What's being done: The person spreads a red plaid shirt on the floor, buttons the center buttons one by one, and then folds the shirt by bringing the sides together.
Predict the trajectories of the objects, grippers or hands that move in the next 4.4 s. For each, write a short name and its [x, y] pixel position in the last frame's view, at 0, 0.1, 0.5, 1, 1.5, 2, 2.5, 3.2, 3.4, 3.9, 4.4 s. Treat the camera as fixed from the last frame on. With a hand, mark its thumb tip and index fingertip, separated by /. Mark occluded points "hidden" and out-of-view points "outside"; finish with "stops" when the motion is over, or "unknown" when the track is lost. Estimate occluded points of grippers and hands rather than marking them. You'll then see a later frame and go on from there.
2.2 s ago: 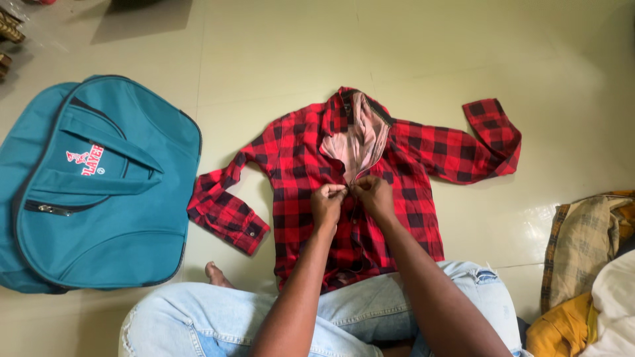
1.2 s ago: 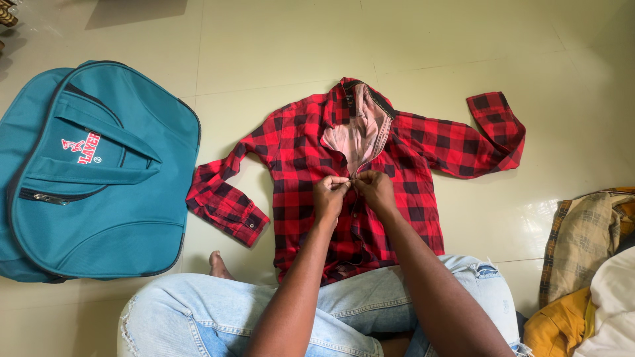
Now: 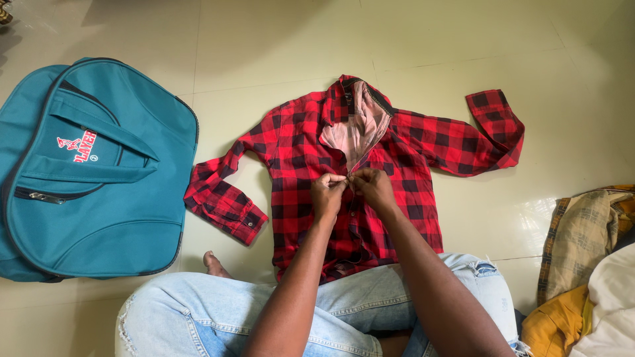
red and black plaid shirt: [350, 177] [350, 176] [349, 175] [350, 175] [347, 176] [348, 175] [350, 184] [358, 203] [358, 198] [356, 198] [352, 197]
left hand: [346, 180]/[345, 177] [346, 182]/[345, 178] [345, 180]/[345, 178] [346, 180]/[348, 177] [345, 177]/[342, 173] [344, 178]/[339, 172] [340, 218]/[326, 186] [333, 193]/[328, 190] [328, 152]/[329, 146] [328, 149]/[331, 131] [312, 115]/[313, 121]
right hand: [353, 177]/[350, 179] [353, 177]/[350, 179] [355, 175]/[351, 178] [353, 180]/[353, 179] [351, 183]/[350, 178] [350, 181]/[351, 179] [354, 217]/[360, 205] [386, 204]/[393, 211] [381, 173]/[390, 175] [373, 172]/[374, 167] [373, 172]/[374, 168]

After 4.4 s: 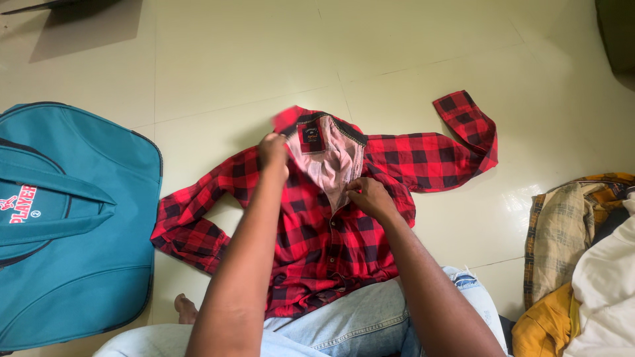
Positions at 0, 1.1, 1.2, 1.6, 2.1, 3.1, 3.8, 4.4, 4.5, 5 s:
left hand: [283, 136]/[285, 141] [320, 194]/[311, 182] [322, 192]/[315, 178] [324, 193]/[320, 189] [318, 191]/[315, 188] [321, 184]/[316, 183] [327, 195]/[324, 192] [329, 193]/[326, 189] stops
right hand: [349, 193]/[351, 189] [346, 185]/[357, 169] [341, 188]/[347, 170] [342, 192]/[347, 179] [337, 189]/[338, 181] [337, 190]/[339, 178] [337, 193]/[337, 189] stops

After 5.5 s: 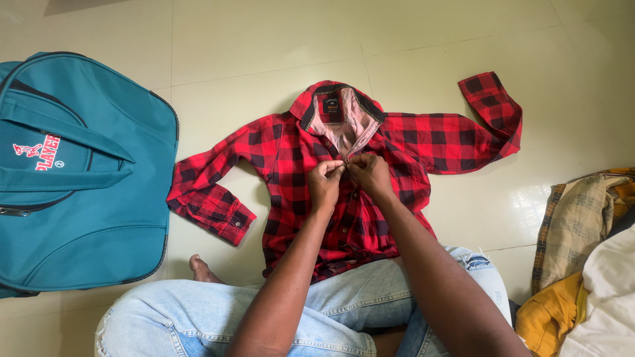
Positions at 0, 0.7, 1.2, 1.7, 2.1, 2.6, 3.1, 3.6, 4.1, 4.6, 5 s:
red and black plaid shirt: [349, 192] [349, 193] [349, 193] [349, 192] [350, 193] [350, 192] [349, 192] [349, 191] [344, 183] [347, 196] [352, 216]
left hand: [342, 166]/[342, 161] [342, 167]/[342, 162] [342, 166]/[341, 164] [342, 165]/[341, 160] [345, 163]/[345, 163] [344, 164]/[341, 158] [342, 165]/[340, 157] [334, 165]/[334, 155] [347, 179]/[324, 149] [333, 221]/[334, 217] [332, 260]/[339, 259]
right hand: [351, 165]/[351, 162] [350, 164]/[349, 166] [350, 164]/[349, 164] [351, 166]/[347, 162] [349, 166]/[350, 161] [348, 168]/[349, 162] [348, 167]/[350, 162] [356, 171]/[358, 164] [344, 204]/[361, 180] [346, 247]/[344, 242] [364, 238]/[361, 242]

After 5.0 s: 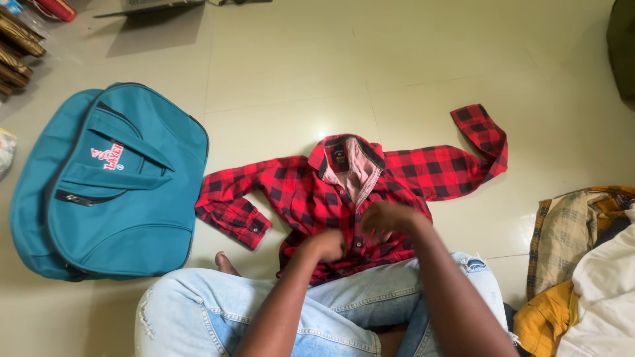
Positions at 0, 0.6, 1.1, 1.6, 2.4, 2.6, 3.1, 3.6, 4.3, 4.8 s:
red and black plaid shirt: [356, 215] [357, 203] stops
left hand: [339, 257]/[345, 256] [333, 175]/[337, 168] [337, 168]/[340, 163] [341, 171]/[339, 172] [334, 171]/[333, 168] [334, 171]/[336, 167] [339, 173]/[338, 167] stops
right hand: [366, 230]/[364, 235] [371, 167]/[375, 168] [350, 174]/[344, 168] [348, 172]/[346, 176] [363, 164]/[370, 153] [361, 167]/[368, 153] [355, 169]/[359, 161] [349, 170]/[349, 169] stops

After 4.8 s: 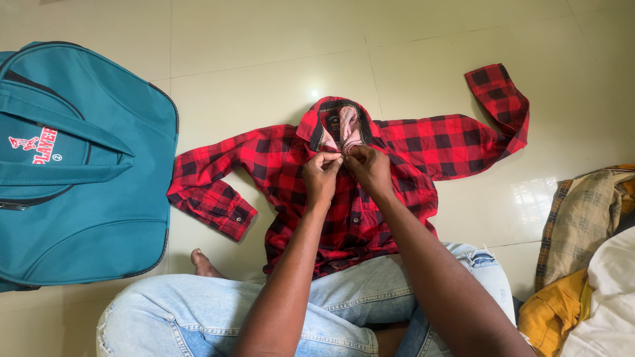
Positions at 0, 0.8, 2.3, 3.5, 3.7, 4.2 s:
red and black plaid shirt: [352, 194] [353, 194] [352, 194] [351, 184] [344, 172] [340, 161]
left hand: [340, 158]/[339, 155] [340, 158]/[337, 157] [339, 159]/[330, 151] [347, 166]/[336, 140] [338, 150]/[327, 124] [331, 126]/[319, 102]
right hand: [348, 157]/[350, 155] [347, 160]/[347, 157] [344, 162]/[343, 154] [385, 179]/[389, 166] [393, 191]/[396, 185] [369, 235]/[360, 207]

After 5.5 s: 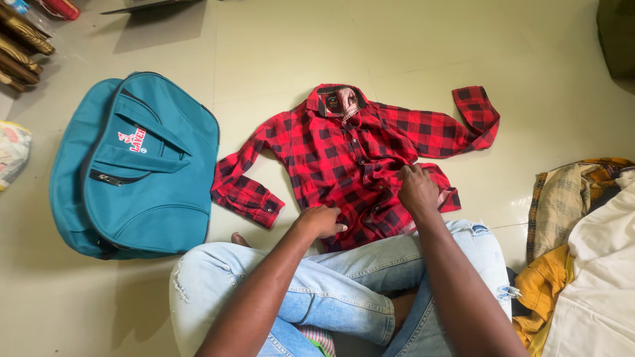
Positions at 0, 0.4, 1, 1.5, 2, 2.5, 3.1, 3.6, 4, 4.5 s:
red and black plaid shirt: [356, 162] [358, 163] [360, 167] [364, 169] [351, 169] [346, 172] [339, 180] [331, 190] [336, 180] [350, 167]
left hand: [344, 229]/[335, 216] [332, 224]/[330, 191] [326, 184]/[320, 170] [317, 187]/[293, 168] [323, 170]/[311, 145] [315, 177]/[284, 162] [294, 233]/[279, 217] [300, 226]/[301, 218] [286, 185]/[283, 170] [273, 176]/[275, 166]
right hand: [406, 183]/[405, 177] [391, 218]/[387, 192] [415, 182]/[427, 181] [438, 149]/[463, 139] [371, 149]/[370, 149] [382, 153]/[396, 141] [383, 188]/[388, 167] [374, 211]/[373, 203] [329, 253]/[324, 233] [358, 221]/[361, 191]

